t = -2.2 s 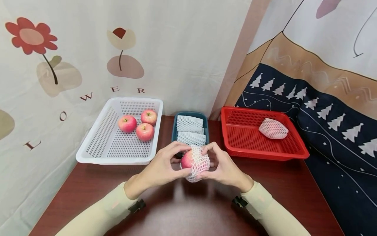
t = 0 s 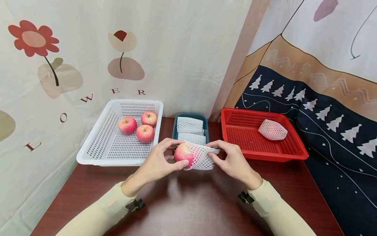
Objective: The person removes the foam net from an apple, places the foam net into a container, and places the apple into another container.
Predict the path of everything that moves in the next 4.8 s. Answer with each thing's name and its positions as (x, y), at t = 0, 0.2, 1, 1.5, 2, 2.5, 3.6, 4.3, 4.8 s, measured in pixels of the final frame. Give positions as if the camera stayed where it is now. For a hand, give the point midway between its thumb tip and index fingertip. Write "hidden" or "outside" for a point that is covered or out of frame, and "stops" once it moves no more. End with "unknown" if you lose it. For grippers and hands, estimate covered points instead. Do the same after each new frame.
red apple: (185, 155) (185, 155) (183, 153) (181, 152) (179, 151) (176, 151) (172, 151) stops
white foam net: (201, 157) (202, 156) (205, 154) (206, 151) (207, 146) (205, 141) (191, 130) (187, 133) (187, 136)
left hand: (181, 154) (181, 153) (178, 151) (175, 150) (174, 150) (172, 150) (167, 150) stops
right hand: (202, 153) (204, 152) (208, 151) (213, 149) (214, 146) (211, 141) (196, 127) (191, 133) (190, 143)

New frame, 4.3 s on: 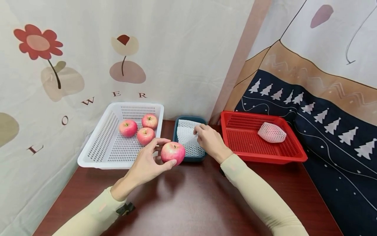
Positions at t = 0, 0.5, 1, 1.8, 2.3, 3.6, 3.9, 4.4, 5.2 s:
red apple: (173, 153) (173, 153) (172, 153) (172, 152) (170, 151) (153, 138) (147, 135) (141, 134) (136, 134)
white foam net: (188, 136) (188, 139) (189, 141) (192, 143) stops
left hand: (167, 152) (168, 152) (167, 152) (166, 151) (166, 150) (149, 137) (144, 135) (138, 134) (133, 134)
right hand: (191, 135) (191, 145) (188, 149) (184, 151) (186, 149) (204, 146) (207, 146) (211, 145) (216, 142)

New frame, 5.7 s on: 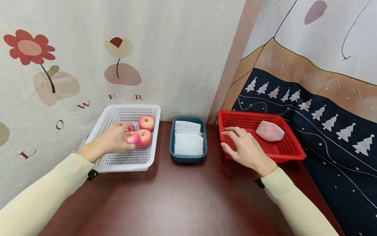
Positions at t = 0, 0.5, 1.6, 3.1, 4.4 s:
red apple: (131, 139) (127, 143) (119, 150) stops
left hand: (128, 139) (122, 143) (120, 142) (141, 136) (157, 145)
right hand: (218, 140) (221, 138) (224, 135) (235, 131) (245, 127)

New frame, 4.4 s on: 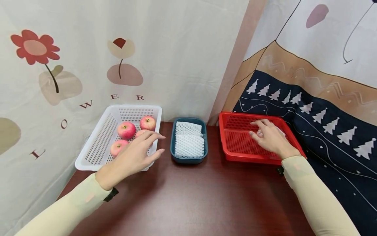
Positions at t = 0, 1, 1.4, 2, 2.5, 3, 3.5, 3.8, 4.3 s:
left hand: (157, 145) (171, 149) (178, 148) (188, 149) (194, 150) (204, 149) (211, 150) (212, 150) (217, 149)
right hand: (246, 129) (253, 125) (257, 125) (259, 126) (259, 126) (260, 126) (261, 127) (261, 129) (262, 131)

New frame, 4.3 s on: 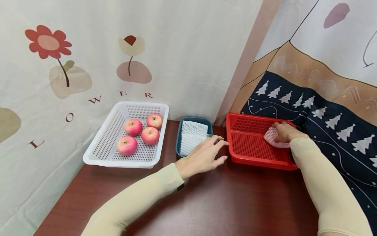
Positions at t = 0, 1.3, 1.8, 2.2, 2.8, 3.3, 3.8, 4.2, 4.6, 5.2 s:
apple wrapped in foam net: (276, 137) (276, 139) (275, 140) (274, 141) (275, 142) (274, 140) (270, 138) (266, 136) (262, 136) (256, 136)
left hand: (223, 151) (230, 146) (230, 146) (230, 146) (230, 146) (230, 146) (230, 146) (230, 146) (229, 145) (223, 143)
right hand: (271, 134) (270, 137) (269, 138) (268, 139) (268, 140) (265, 137) (261, 135) (258, 134) (253, 133) (249, 134)

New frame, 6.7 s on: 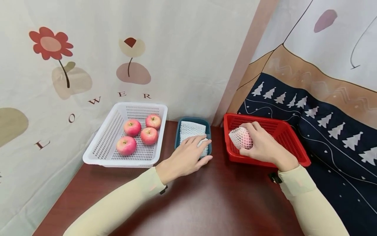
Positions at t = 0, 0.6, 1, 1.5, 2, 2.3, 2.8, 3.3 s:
apple wrapped in foam net: (242, 139) (233, 146) (226, 154) (217, 165) (207, 176) (204, 180) (205, 177) (208, 175)
left hand: (206, 149) (196, 152) (191, 156) (188, 160) (187, 163) (185, 165) (183, 169) (184, 174)
right hand: (236, 138) (226, 147) (219, 155) (209, 166) (200, 177) (196, 180) (199, 175) (199, 174)

